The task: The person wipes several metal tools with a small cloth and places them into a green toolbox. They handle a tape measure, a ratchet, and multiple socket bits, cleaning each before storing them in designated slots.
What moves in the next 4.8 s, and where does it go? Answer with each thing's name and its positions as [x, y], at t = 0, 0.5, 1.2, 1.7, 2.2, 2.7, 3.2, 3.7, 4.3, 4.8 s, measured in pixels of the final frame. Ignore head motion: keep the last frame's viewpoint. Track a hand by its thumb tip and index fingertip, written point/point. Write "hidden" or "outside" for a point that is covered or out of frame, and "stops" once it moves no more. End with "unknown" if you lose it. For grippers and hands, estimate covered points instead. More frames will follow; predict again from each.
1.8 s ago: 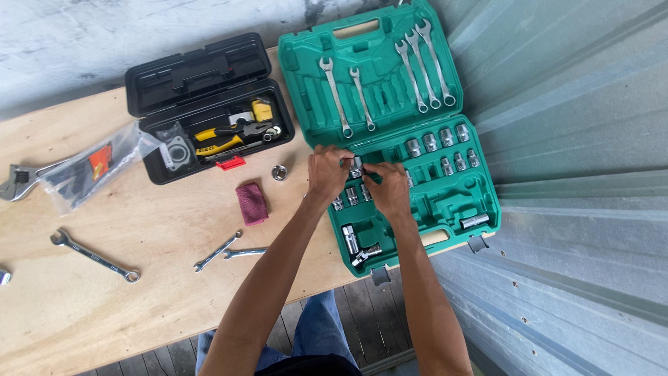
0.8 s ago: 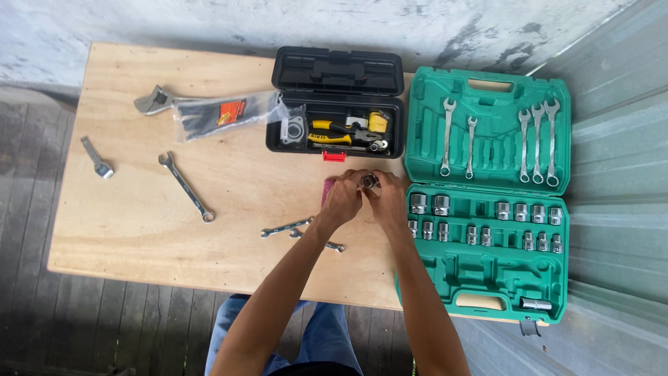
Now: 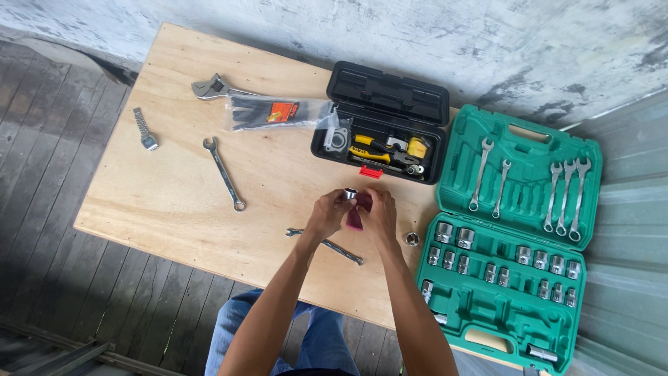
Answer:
maroon cloth: [358, 210] [360, 192] [276, 163] [208, 168] [194, 171] [194, 183] [194, 184] [215, 189] [244, 185] [226, 187]
chrome socket: [350, 194] [337, 185] [264, 178] [207, 180] [189, 184] hidden hidden hidden [228, 185] [222, 194]
left hand: [355, 200]/[351, 197] [337, 187]/[343, 183] [255, 184]/[270, 170] [190, 185]/[208, 170] [176, 193]/[190, 179] [178, 197]/[203, 177] [189, 197]/[219, 181] [212, 199]/[231, 179] [213, 200]/[235, 180] [208, 200]/[239, 185]
right hand: [360, 208]/[365, 191] [360, 189]/[369, 181] [263, 186]/[268, 154] [178, 195]/[191, 161] [166, 194]/[172, 166] [161, 212]/[167, 179] [169, 218]/[168, 182] [196, 217]/[194, 184] [219, 216]/[230, 182] [201, 219]/[211, 183]

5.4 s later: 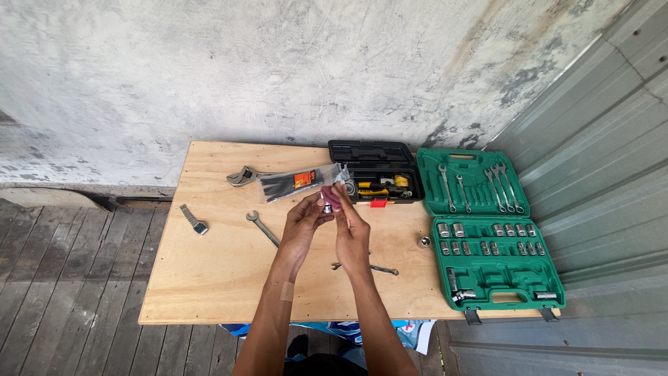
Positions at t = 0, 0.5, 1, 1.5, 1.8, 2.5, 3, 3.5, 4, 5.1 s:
left hand: [321, 200]/[328, 193] [321, 199]/[326, 192] [319, 198]/[324, 191] [323, 200]/[329, 190] [322, 204]/[321, 190] [333, 215]/[324, 182] [324, 218]/[315, 181] [319, 208]/[321, 193] [316, 201]/[316, 195] [319, 201]/[324, 197]

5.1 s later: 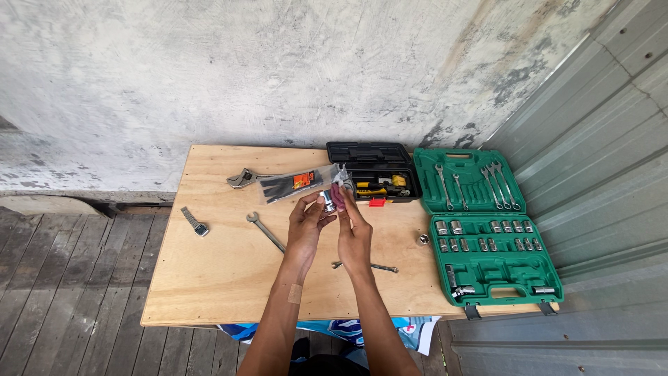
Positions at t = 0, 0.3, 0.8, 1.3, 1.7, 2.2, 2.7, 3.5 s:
maroon cloth: [338, 196] [335, 197] [349, 199] [376, 236] [383, 234] stops
chrome socket: [327, 201] [325, 201] [341, 207] [367, 202] [399, 197] [476, 209] [480, 217] [481, 218]
left hand: [319, 200]/[324, 196] [321, 201]/[326, 193] [336, 206]/[338, 200] [363, 205]/[358, 201] [395, 199]/[390, 195] [471, 211]/[466, 214] [475, 216]/[474, 215] [433, 204]/[433, 196]
right hand: [340, 208]/[340, 187] [339, 207]/[339, 188] [354, 209]/[351, 192] [381, 231]/[381, 223] [404, 223]/[403, 214] [470, 221]/[478, 210] [473, 228]/[481, 221] [448, 212]/[451, 202]

